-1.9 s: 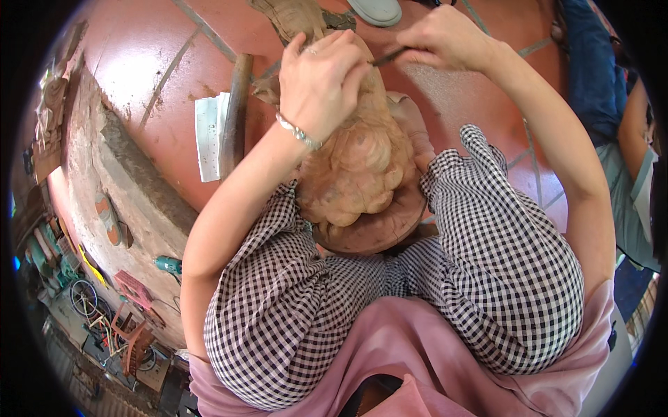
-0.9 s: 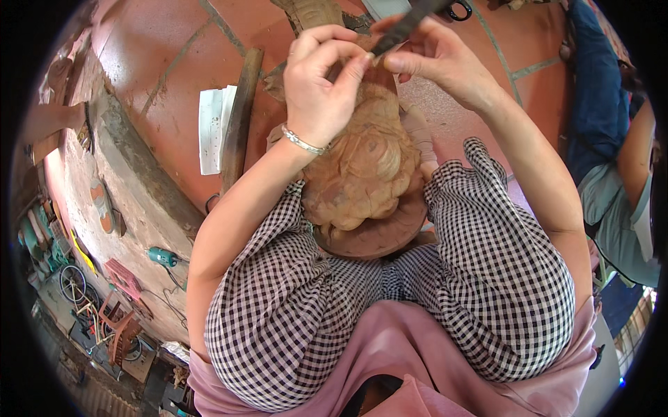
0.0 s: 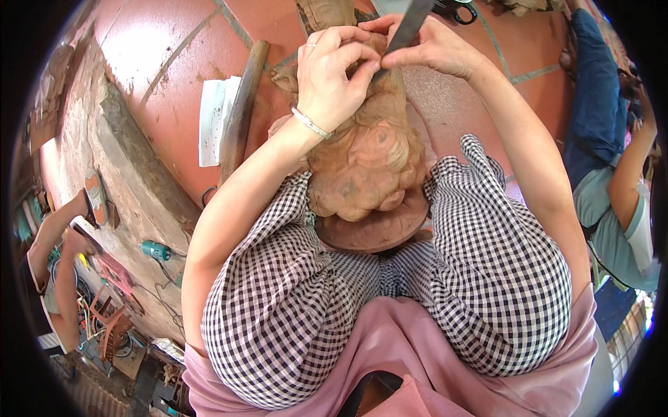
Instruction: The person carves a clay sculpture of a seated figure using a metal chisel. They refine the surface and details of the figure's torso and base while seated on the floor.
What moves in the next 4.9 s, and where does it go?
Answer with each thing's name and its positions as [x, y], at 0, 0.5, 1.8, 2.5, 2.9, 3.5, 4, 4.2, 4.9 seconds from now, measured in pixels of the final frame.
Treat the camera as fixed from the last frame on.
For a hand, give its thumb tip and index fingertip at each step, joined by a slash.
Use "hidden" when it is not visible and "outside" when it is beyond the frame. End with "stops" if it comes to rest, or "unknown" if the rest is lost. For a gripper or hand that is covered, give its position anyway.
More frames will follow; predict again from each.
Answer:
flat metal chisel: [409, 25] [427, 20] [403, 18] [413, 23] [410, 6] [455, 54] [447, 36] [455, 47] [457, 37]
carved seated figure statue: [363, 125] [363, 125] [363, 125] [363, 125] [364, 120] [355, 110] stops
left hand: [371, 64]/[370, 57] [376, 54]/[372, 52] [379, 59]/[374, 55] [378, 59]/[374, 55] [358, 66]/[341, 37] [330, 100]/[297, 50] [328, 104]/[311, 57] [330, 104]/[316, 57] [334, 105]/[322, 64]
right hand: [382, 63]/[367, 28] [389, 61]/[379, 43] [390, 59]/[374, 45] [387, 55]/[375, 42] [391, 28]/[379, 19] [402, 60]/[407, 57] [392, 64]/[393, 59] [396, 65]/[393, 55] [390, 53]/[396, 50]

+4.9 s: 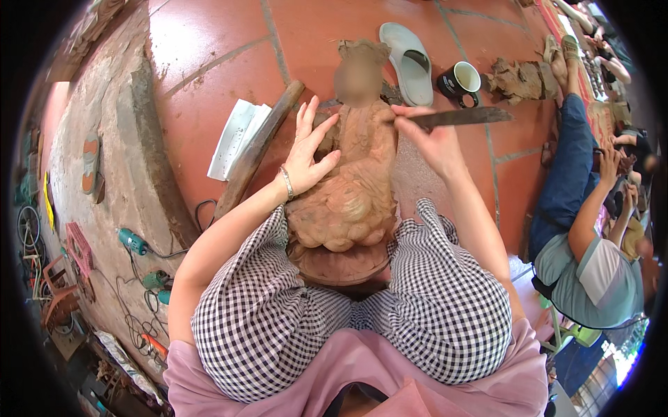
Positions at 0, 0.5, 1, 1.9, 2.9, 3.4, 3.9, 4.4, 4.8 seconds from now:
flat metal chisel: [451, 118] [443, 109] [455, 108] [449, 123] [444, 136] [447, 134] [454, 134] [443, 144] [449, 130]
right hand: [395, 122]/[400, 120] [395, 127]/[400, 123] [403, 115]/[408, 117] [405, 131]/[405, 126] [397, 136]/[399, 132] [407, 146]/[407, 142] [413, 134]/[410, 131] [400, 150]/[400, 145] [397, 142]/[401, 132]

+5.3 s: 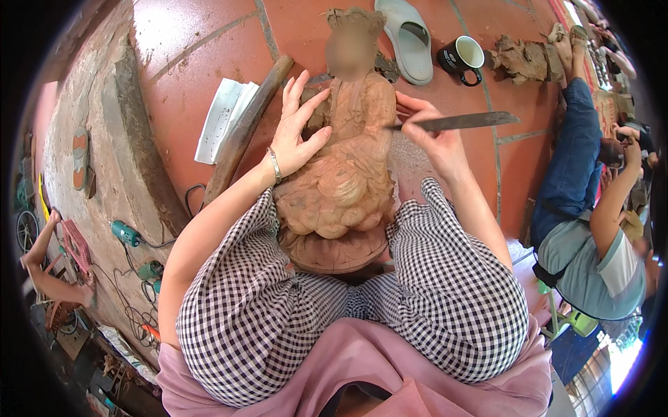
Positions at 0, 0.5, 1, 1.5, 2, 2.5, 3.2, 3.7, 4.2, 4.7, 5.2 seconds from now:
flat metal chisel: [453, 123] [451, 152] [445, 162] [437, 153] [443, 152] [440, 164] [451, 163] [454, 146] [446, 146] [441, 147] [440, 148]
right hand: [402, 127]/[400, 123] [401, 142]/[405, 146] [388, 146]/[388, 143] [380, 144]/[385, 148] [387, 143]/[391, 149] [388, 156]/[390, 153] [389, 152]/[391, 150] [411, 128]/[403, 120] [409, 125]/[399, 126] stops

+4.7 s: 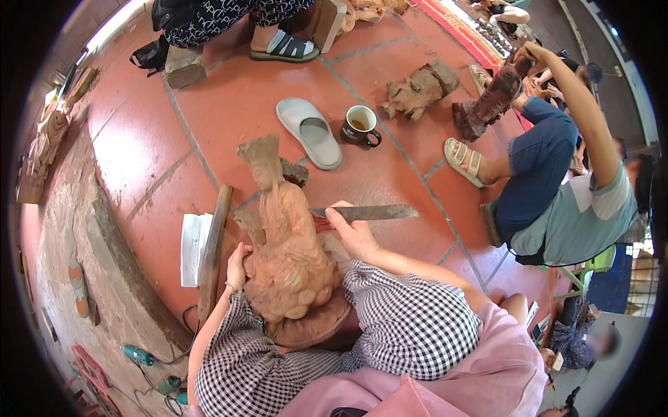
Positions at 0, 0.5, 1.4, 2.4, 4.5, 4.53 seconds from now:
flat metal chisel: [364, 213] [363, 214] [369, 228] [364, 225] [344, 224] [344, 223]
left hand: [239, 242]/[253, 249] [240, 245]/[254, 251] [240, 254]/[259, 256] [249, 257]/[261, 255] [250, 250]/[261, 250] [250, 250]/[260, 250]
right hand: [328, 211]/[323, 215] [329, 211]/[321, 215] [328, 225]/[328, 228] [322, 233]/[320, 232] [316, 246]/[318, 239] [316, 245]/[318, 238]

